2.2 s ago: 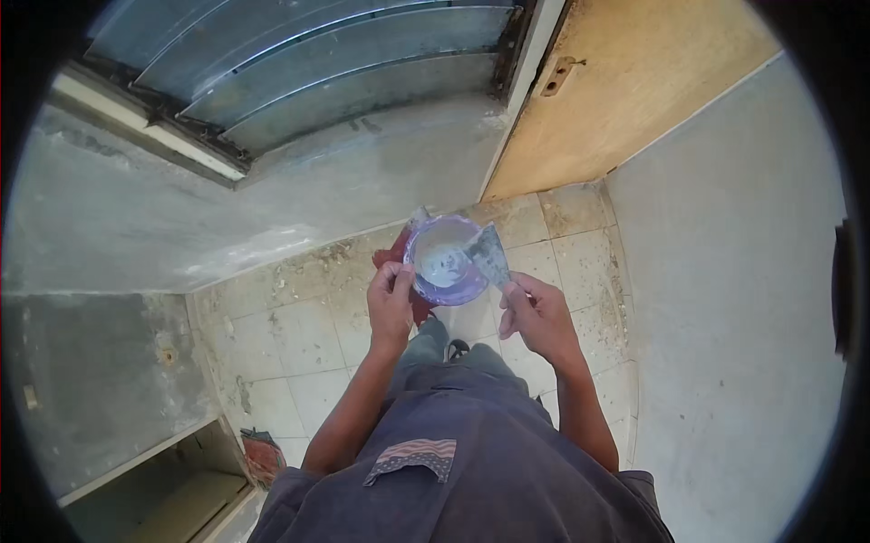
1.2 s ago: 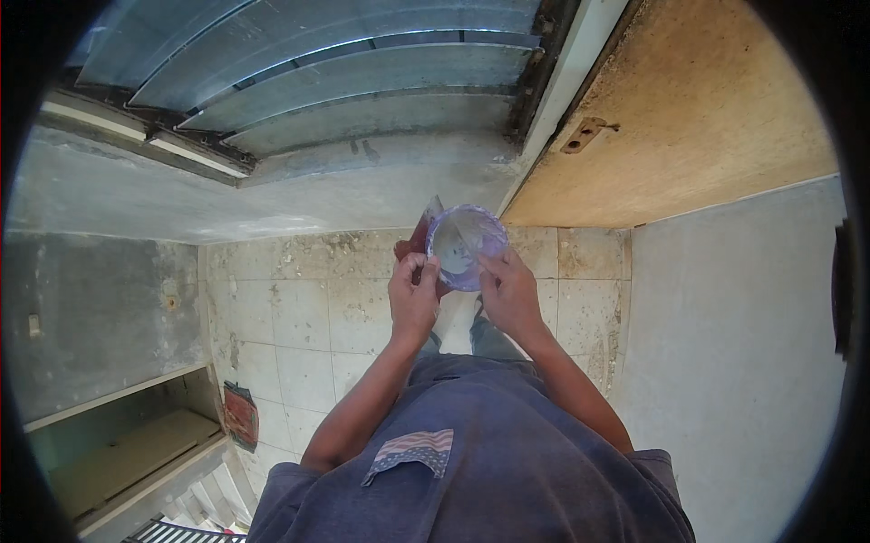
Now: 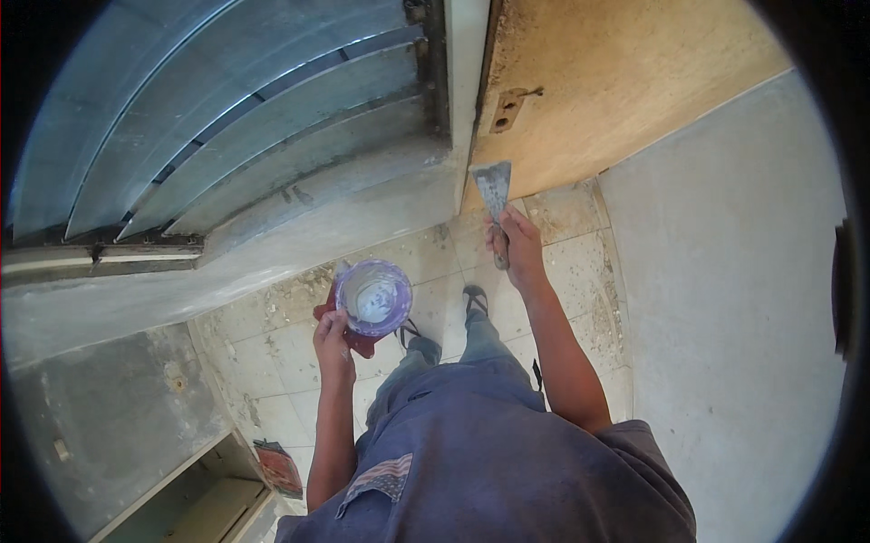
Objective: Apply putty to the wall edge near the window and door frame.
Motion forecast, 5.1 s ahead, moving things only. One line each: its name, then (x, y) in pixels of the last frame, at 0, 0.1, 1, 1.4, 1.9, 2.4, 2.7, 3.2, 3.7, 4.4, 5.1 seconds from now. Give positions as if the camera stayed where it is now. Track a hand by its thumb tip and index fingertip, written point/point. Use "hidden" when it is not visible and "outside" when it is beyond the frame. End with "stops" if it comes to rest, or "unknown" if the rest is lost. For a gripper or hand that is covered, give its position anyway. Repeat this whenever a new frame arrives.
purple putty tub: (374, 297) (370, 300) (366, 308) (367, 312) (361, 315) (366, 317) (363, 319) (366, 319) (369, 320) (374, 321) (377, 319)
metal putty knife: (496, 206) (491, 199) (467, 186) (456, 183) (470, 187) (461, 186) stops
dark red scraper: (341, 320) (339, 322) (337, 330) (337, 332) (333, 335) (337, 339) (334, 341) (338, 342) (341, 343) (346, 346) (350, 347)
left hand: (342, 309)/(349, 314) (337, 313)/(344, 318) (333, 322)/(338, 326) (334, 327)/(341, 329) (331, 331)/(334, 331) (332, 330)/(337, 335) (331, 336)/(335, 331) (333, 332)/(339, 336) (336, 332)/(342, 337) stops
right hand: (503, 214)/(489, 216) (494, 206)/(482, 205) (470, 201)/(466, 191) (453, 203)/(453, 186) (470, 201)/(469, 188) (462, 197)/(460, 185) stops

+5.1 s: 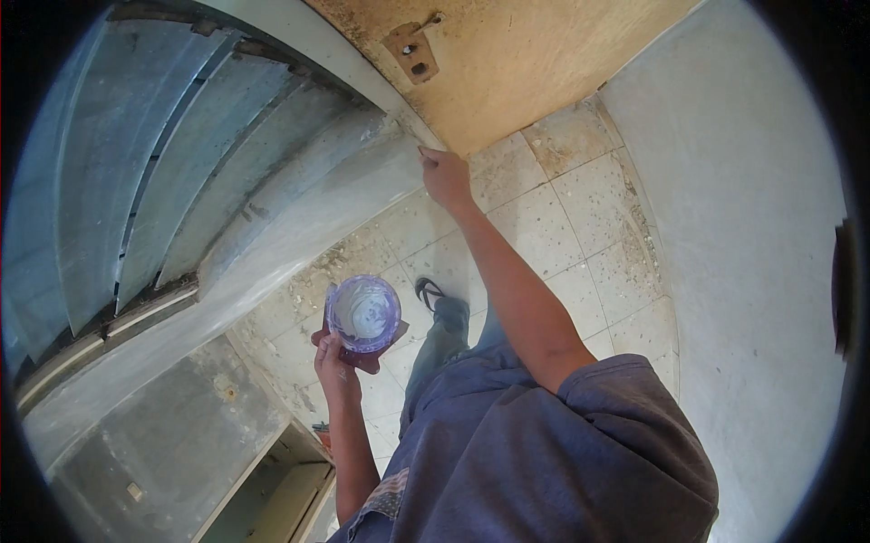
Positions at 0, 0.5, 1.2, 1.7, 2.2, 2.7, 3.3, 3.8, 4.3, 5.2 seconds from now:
purple putty tub: (364, 312) (358, 317) (322, 336) (318, 330) (321, 284) (335, 267) (344, 272) (354, 268) (343, 294) (343, 314)
metal putty knife: (420, 148) (415, 151) (373, 172) (360, 184) (354, 286) (349, 254) (340, 278) (368, 278) (449, 160) (425, 137)
dark red scraper: (343, 346) (335, 350) (301, 362) (297, 356) (281, 300) (298, 290) (304, 287) (311, 282) (327, 328) (329, 349)
left hand: (333, 334)/(338, 337) (327, 336)/(333, 339) (295, 353)/(298, 355) (291, 346)/(296, 349) (290, 307)/(298, 307) (314, 293)/(325, 294) (317, 290)/(324, 293) (322, 285)/(330, 286) (316, 312)/(322, 308) (314, 334)/(321, 329)
right hand: (426, 160)/(422, 149) (411, 164)/(414, 149) (368, 180)/(379, 162) (357, 194)/(369, 176) (378, 304)/(367, 285) (369, 277)/(376, 266) (358, 290)/(364, 284) (389, 278)/(395, 281) (453, 173)/(445, 185) (435, 154)/(428, 140)

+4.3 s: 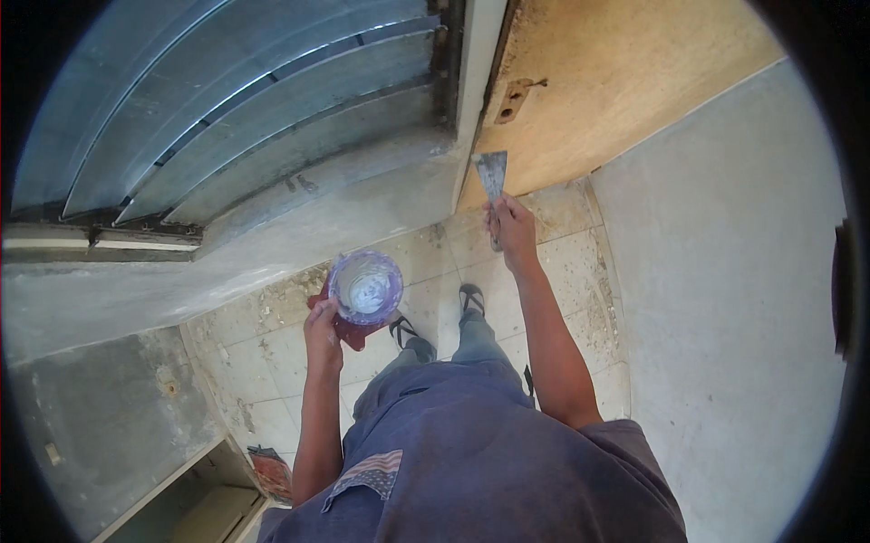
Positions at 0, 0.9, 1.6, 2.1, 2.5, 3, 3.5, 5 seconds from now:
purple putty tub: (366, 286) (355, 309) (349, 310) (354, 307) (359, 306) (358, 308) (360, 308) (396, 283)
metal putty knife: (493, 191) (467, 173) (471, 174) (465, 175) (464, 171) (470, 174) (470, 173) (422, 246)
dark red scraper: (340, 318) (333, 341) (330, 343) (332, 340) (338, 339) (339, 342) (340, 341) (345, 272)
left hand: (334, 298)/(340, 296) (322, 322)/(329, 320) (319, 322)/(323, 318) (323, 321)/(327, 313) (327, 318)/(332, 312) (326, 322)/(332, 318) (327, 321)/(332, 319) (358, 281)/(359, 287)
right hand: (495, 202)/(484, 211) (472, 189)/(469, 176) (477, 192)/(475, 178) (469, 191)/(466, 181) (469, 190)/(465, 177) (473, 189)/(471, 175) (470, 189)/(469, 175) (435, 253)/(423, 247)

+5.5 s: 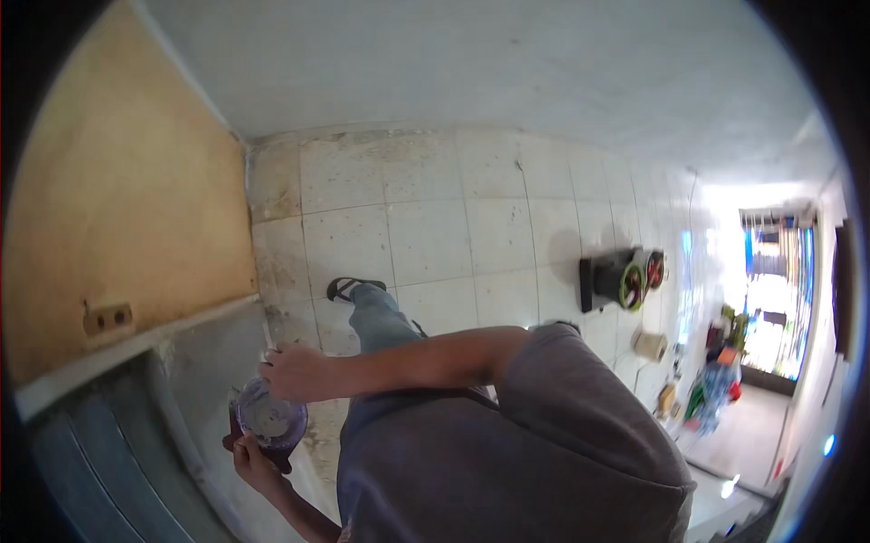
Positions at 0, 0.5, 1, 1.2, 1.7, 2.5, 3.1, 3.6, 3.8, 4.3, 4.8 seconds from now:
purple putty tub: (272, 414) (272, 334) (237, 359) (228, 367) (229, 376) (227, 378) (213, 391) (219, 392) (224, 393) (246, 417) (278, 448)
metal putty knife: (268, 384) (294, 318) (247, 345) (235, 356) (226, 377) (236, 372) (216, 392) (220, 394) (221, 390) (217, 355) (208, 331)
dark red scraper: (249, 437) (229, 354) (212, 392) (209, 398) (208, 403) (210, 415) (212, 436) (210, 432) (208, 428) (253, 450) (300, 477)
left hand: (245, 429)/(256, 443) (245, 363)/(249, 363) (230, 392)/(237, 393) (226, 399)/(232, 400) (224, 402)/(229, 405) (221, 413)/(230, 411) (220, 431)/(225, 425) (220, 430)/(227, 424) (219, 427)/(229, 425) (251, 447)/(256, 441) (283, 478)/(285, 473)
right hand: (285, 384)/(279, 376) (322, 316)/(298, 299) (273, 334)/(260, 326) (255, 339)/(255, 336) (236, 362)/(234, 357) (247, 349)/(236, 348) (235, 380)/(228, 376) (240, 375)/(222, 373) (234, 364)/(218, 366) (243, 345)/(218, 343) (228, 340)/(209, 331)

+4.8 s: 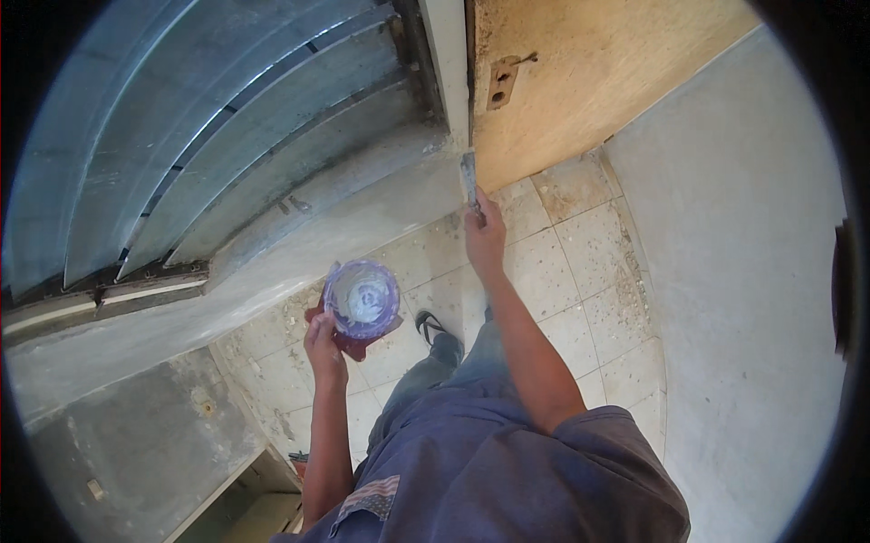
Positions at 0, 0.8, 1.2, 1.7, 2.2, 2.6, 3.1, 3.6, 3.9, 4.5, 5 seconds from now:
purple putty tub: (363, 299) (334, 334) (337, 332) (343, 328) (350, 325) (351, 325) (361, 317) (371, 311) stops
metal putty knife: (472, 187) (457, 168) (463, 182) (472, 175) (467, 172) (471, 178) (469, 174) (472, 169) (462, 169) (426, 188) (444, 174)
dark red scraper: (339, 333) (322, 370) (325, 369) (331, 365) (337, 363) (337, 361) (348, 356) (355, 350) stops
left hand: (328, 312)/(335, 313) (304, 347)/(311, 347) (307, 346)/(314, 346) (313, 342)/(320, 341) (319, 337)/(326, 340) (319, 336)/(326, 336) (329, 329)/(337, 328) (337, 325)/(343, 323) (340, 327)/(344, 322) (337, 332)/(340, 327) (340, 328)/(344, 329)
right hand: (468, 214)/(473, 189) (447, 197)/(458, 171) (452, 208)/(463, 183) (474, 191)/(475, 173) (467, 190)/(466, 172) (472, 190)/(471, 175) (473, 190)/(471, 175) (476, 195)/(474, 178) (469, 203)/(467, 179) (441, 217)/(436, 192) (455, 208)/(449, 184)

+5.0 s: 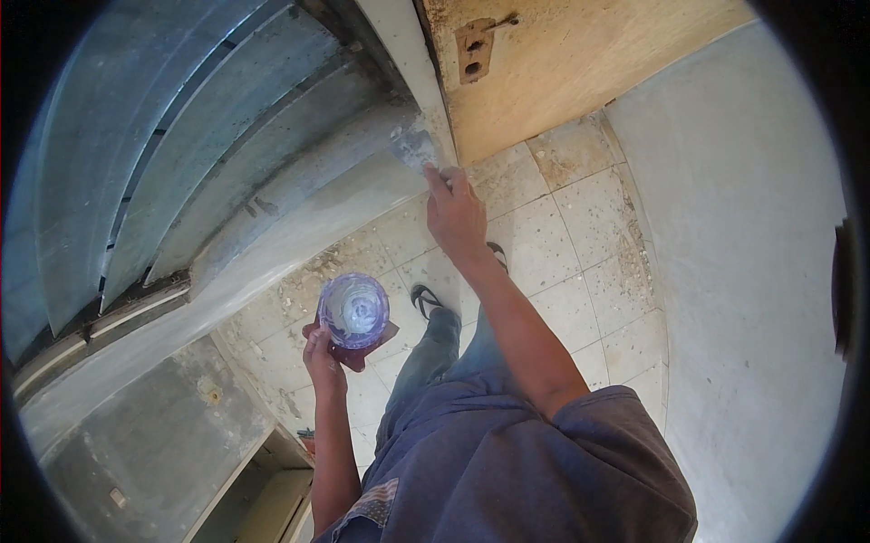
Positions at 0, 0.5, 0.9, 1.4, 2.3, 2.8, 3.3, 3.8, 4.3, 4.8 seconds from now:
metal putty knife: (423, 157) (429, 156) (427, 152) (408, 149) (421, 148) (417, 148) (424, 144) (462, 158) (452, 154) (433, 161)
right hand: (437, 194)/(428, 168) (441, 192)/(433, 166) (441, 187)/(432, 163) (427, 182)/(417, 158) (438, 183)/(428, 155) (438, 182)/(427, 156) (442, 180)/(432, 154) (467, 192)/(465, 163) (459, 190)/(457, 162) (453, 197)/(444, 171)

